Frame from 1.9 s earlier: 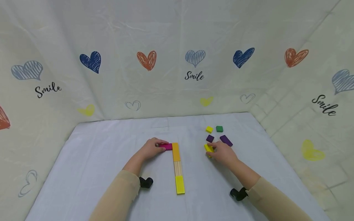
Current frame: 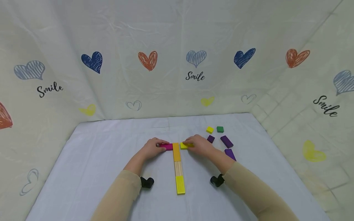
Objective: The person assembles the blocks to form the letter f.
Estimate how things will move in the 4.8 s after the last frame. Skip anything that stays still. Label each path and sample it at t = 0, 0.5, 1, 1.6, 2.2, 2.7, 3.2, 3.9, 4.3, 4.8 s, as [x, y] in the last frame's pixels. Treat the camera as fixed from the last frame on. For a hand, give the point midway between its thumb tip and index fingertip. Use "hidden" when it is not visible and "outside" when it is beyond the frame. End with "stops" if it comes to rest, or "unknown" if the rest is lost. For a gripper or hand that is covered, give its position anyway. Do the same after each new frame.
long violet block: [230, 155] [230, 155] [230, 155] [230, 155] [230, 155] [230, 155] [230, 155] [229, 155] [227, 152] [215, 142]
right hand: [190, 147] [188, 147] [189, 146] [205, 145] [228, 148] [233, 153] [233, 154] [232, 153] [232, 149] [219, 138]

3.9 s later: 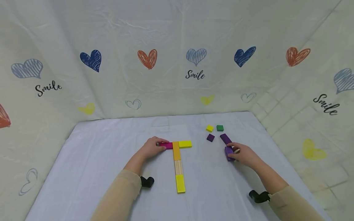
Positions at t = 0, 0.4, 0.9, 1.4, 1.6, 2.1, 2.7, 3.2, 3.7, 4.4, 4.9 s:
long violet block: [230, 153] [227, 150] [215, 140] [192, 134] [184, 133] [176, 133] [175, 135] stops
right hand: [232, 152] [232, 147] [219, 137] [196, 131] [188, 129] [180, 130] [178, 133] [179, 135] [179, 135] [179, 136] [181, 132]

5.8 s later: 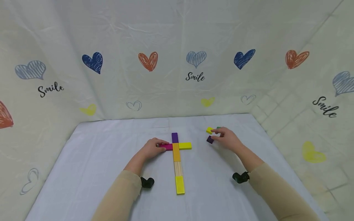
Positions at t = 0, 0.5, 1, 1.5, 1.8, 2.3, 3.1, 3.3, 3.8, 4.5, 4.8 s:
long dark purple block: [226, 141] [226, 141] [226, 142] [227, 141] [228, 139] [221, 132] [194, 126] [187, 125] [178, 125] [177, 126] [176, 127]
right hand: [216, 135] [229, 136] [229, 139] [230, 137] [231, 135] [226, 128] [200, 123] [192, 122] [184, 121] [182, 124] [182, 125]

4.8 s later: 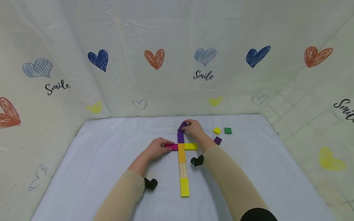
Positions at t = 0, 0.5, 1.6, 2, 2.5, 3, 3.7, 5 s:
small dark purple square block: [218, 141] [218, 141] [218, 141] [218, 141] [217, 141] [218, 141] [220, 142] [205, 130]
right hand: [188, 125] [188, 125] [199, 128] [215, 134] [222, 140] [221, 142] [224, 143] [210, 130]

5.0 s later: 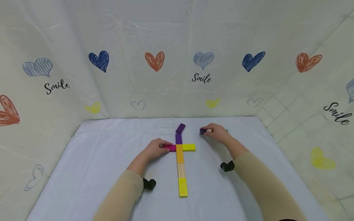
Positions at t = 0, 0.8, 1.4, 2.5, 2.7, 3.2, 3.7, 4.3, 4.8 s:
small dark purple square block: [203, 131] [191, 124] [188, 123] stops
right hand: [208, 131] [196, 123] [193, 123] [194, 121] [196, 121] [207, 127] [219, 131] [219, 133] [216, 129]

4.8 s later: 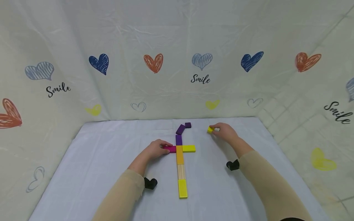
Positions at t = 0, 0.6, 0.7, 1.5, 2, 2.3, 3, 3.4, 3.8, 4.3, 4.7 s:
small yellow square block: [211, 130] [201, 127] [199, 127] [195, 126] stops
right hand: [216, 130] [207, 127] [205, 127] [200, 126] [200, 126] [199, 126] [201, 123] [208, 125] [223, 128] [230, 132] [231, 133]

